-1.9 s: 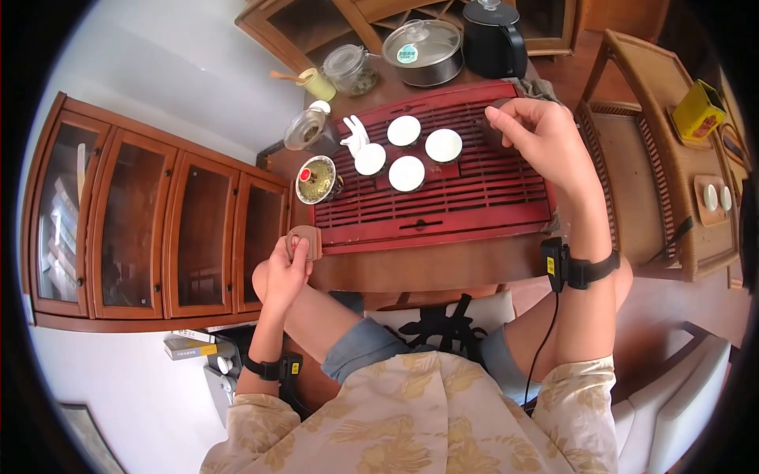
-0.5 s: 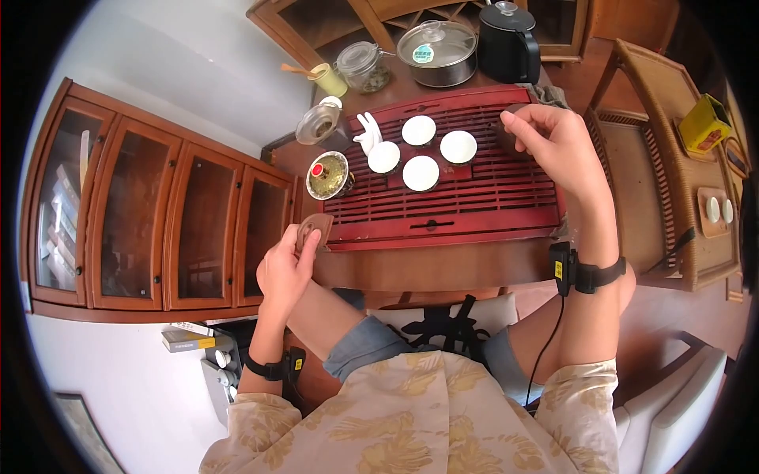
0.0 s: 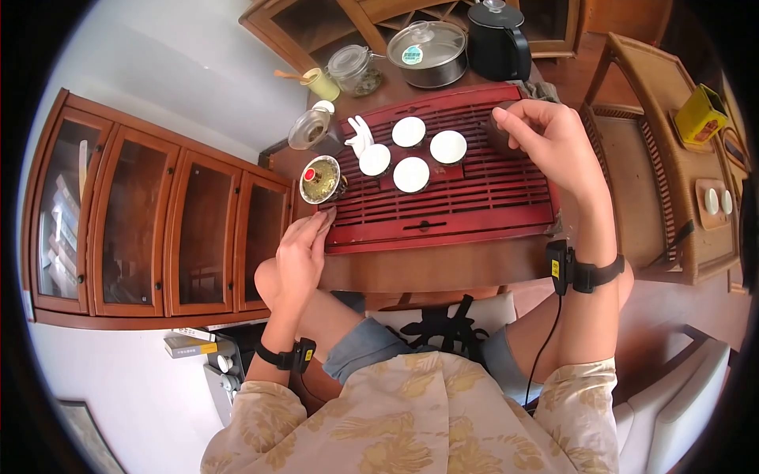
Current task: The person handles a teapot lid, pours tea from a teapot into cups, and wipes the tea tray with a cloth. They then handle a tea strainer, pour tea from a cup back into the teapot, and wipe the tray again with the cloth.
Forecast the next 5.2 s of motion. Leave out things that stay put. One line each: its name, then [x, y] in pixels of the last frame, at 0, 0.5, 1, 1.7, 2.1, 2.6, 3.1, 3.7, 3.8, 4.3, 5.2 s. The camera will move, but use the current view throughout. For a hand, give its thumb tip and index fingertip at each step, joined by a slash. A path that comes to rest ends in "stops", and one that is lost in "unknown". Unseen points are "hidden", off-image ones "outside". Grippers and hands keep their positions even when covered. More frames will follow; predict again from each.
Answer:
folded brown tea cloth: [325, 218] [340, 259] [336, 247] [343, 248] [370, 259] [407, 236] [405, 253] [506, 210] [506, 213] [509, 210] [534, 199]
left hand: [322, 229]/[322, 212] [334, 274]/[336, 254] [331, 265]/[333, 244] [337, 265]/[342, 243] [363, 274]/[370, 253] [393, 253]/[408, 229] [390, 268]/[401, 244] [492, 219]/[507, 202] [492, 219]/[505, 205] [497, 214]/[510, 200] [526, 206]/[533, 191]
right hand: [498, 115]/[505, 126] [498, 115]/[504, 126] [497, 113]/[506, 128] [497, 114]/[506, 127] [496, 114]/[505, 128] [501, 115]/[508, 126] [496, 115]/[504, 126] [508, 111]/[516, 121] [509, 110]/[516, 117] [507, 112]/[513, 114] [522, 105]/[527, 109]

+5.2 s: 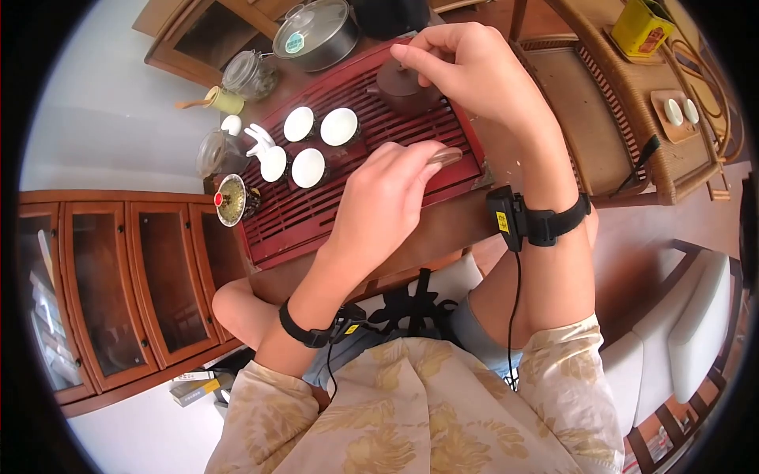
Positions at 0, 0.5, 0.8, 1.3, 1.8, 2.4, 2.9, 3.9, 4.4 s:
folded brown tea cloth: [441, 156] [402, 188] [365, 216] [414, 175] [407, 180] [356, 178] [336, 167] [336, 170] [315, 195]
left hand: [433, 166]/[438, 147] [392, 198]/[397, 178] [352, 226]/[356, 208] [404, 185]/[412, 167] [395, 188]/[400, 170] [345, 182]/[346, 161] [329, 179]/[327, 149] [313, 180]/[291, 129] [147, 212]/[141, 191]
right hand: [396, 55]/[410, 57] [398, 52]/[416, 60] [395, 53]/[412, 62] [392, 57]/[409, 61] [395, 58]/[413, 62] [382, 67]/[396, 73] [350, 141]/[348, 139] [342, 169]/[332, 149] [324, 193]/[314, 179]

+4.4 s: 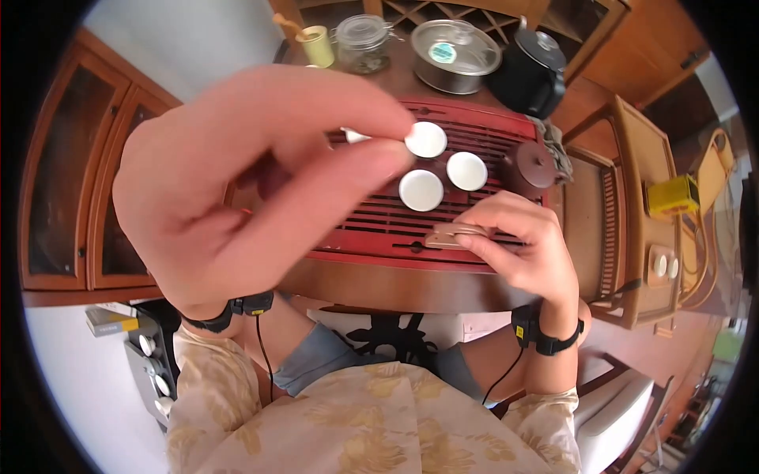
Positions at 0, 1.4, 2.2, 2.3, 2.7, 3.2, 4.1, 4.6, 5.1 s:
folded brown tea cloth: [455, 236] hidden [278, 246] [295, 247] [359, 263] [503, 270] [500, 280] stops
left hand: [332, 160]/[360, 123] [158, 164]/[154, 152] [186, 148]/[202, 146] [174, 121]/[191, 130] [163, 56]/[159, 124] [230, 88]/[231, 105] [283, 63]/[257, 39] [274, 53]/[248, 38] [278, 57]/outside
right hand: [465, 239]/[464, 222] [296, 239]/[288, 233] [290, 246]/[273, 239] [307, 250]/[295, 241] [369, 267]/[360, 258] [503, 271]/[507, 259] [500, 280]/[502, 268] stops

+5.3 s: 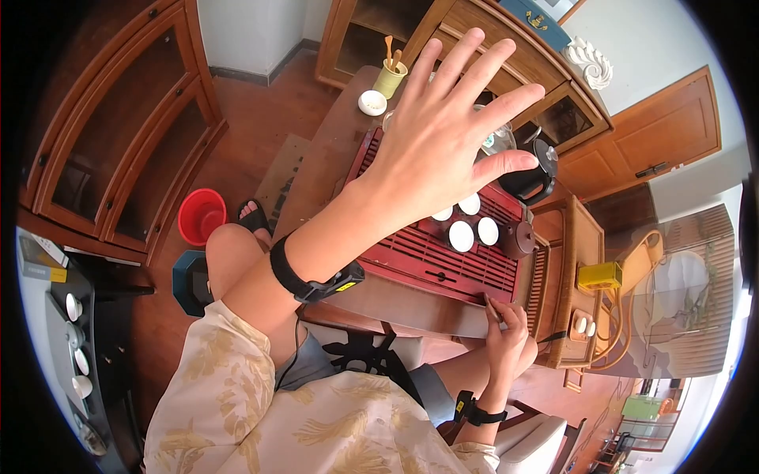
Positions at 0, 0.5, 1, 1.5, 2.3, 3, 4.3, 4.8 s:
folded brown tea cloth: [492, 309] [492, 309] [493, 309] [492, 309] [492, 308] [492, 307] [487, 291] [456, 274]
left hand: [532, 164]/[534, 92] [535, 175]/[528, 88] [529, 172]/[526, 83] [532, 182]/[514, 83] [506, 138]/[510, 99] [486, 148]/[467, 159] [502, 133]/[461, 143] [507, 140]/[463, 144]
right hand: [490, 310]/[495, 301] [490, 310]/[495, 301] [490, 310]/[495, 301] [490, 310]/[495, 301] [490, 308]/[494, 302] [490, 308]/[494, 301] [488, 294]/[489, 283] [461, 284]/[462, 267]

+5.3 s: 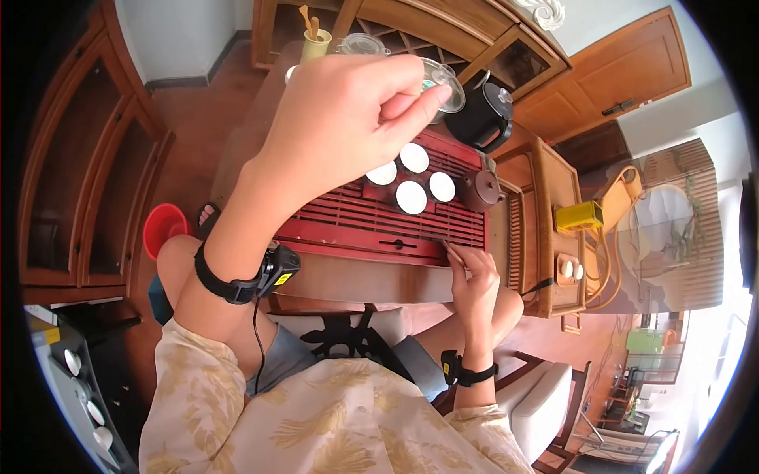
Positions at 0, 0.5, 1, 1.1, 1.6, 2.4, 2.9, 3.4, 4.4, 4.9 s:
folded brown tea cloth: [453, 252] [448, 258] [473, 250] [460, 253] [451, 249] [431, 258] [355, 242] [354, 247] [352, 247] [441, 220]
left hand: [435, 96]/[376, 108] [447, 110]/[401, 115] [436, 104]/[385, 128] [436, 105]/[384, 130] [440, 104]/[369, 124] [438, 117]/[380, 126] [433, 111]/[375, 121] [434, 113]/[373, 123] [436, 125]/[382, 132] [439, 241]/[447, 203]
right hand: [454, 255]/[455, 246] [447, 258]/[450, 248] [471, 252]/[473, 240] [459, 253]/[460, 242] [454, 251]/[454, 238] [436, 267]/[435, 247] [369, 253]/[357, 230] [358, 262]/[359, 240] [359, 266]/[359, 243] [447, 233]/[446, 223]

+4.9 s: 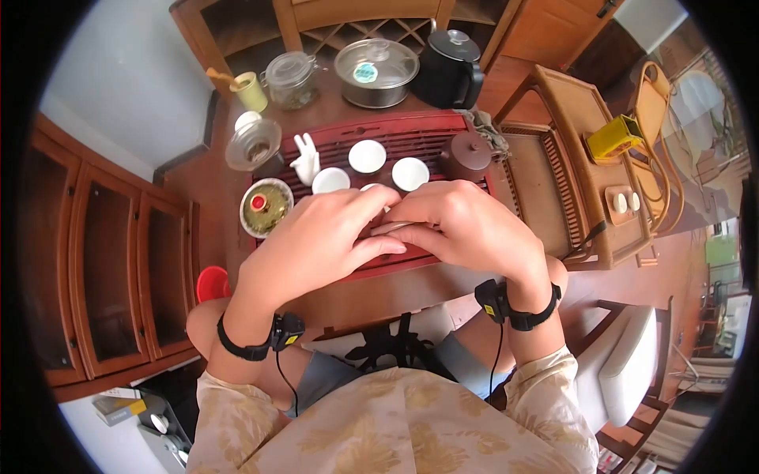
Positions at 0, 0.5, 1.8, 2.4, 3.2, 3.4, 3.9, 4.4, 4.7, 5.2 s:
folded brown tea cloth: [389, 226] [444, 220] [481, 247] [499, 233] [477, 232] [494, 227] [459, 247] [490, 230] [461, 242] [491, 236]
left hand: [394, 251]/[391, 202] [438, 229]/[440, 212] [461, 248]/[482, 239] [494, 242]/[495, 231] [471, 240]/[469, 229] [490, 233]/[484, 226] [455, 252]/[449, 245] [483, 235]/[478, 228] [455, 248]/[452, 239] [484, 243]/[483, 232]
right hand: [399, 239]/[397, 226] [463, 158]/[495, 104] [532, 145]/[522, 123] [541, 141]/[531, 124] [539, 140]/[528, 122] [541, 141]/[529, 122] [534, 137]/[527, 127] [524, 140]/[534, 166] [520, 143]/[525, 165] [535, 136]/[544, 168]

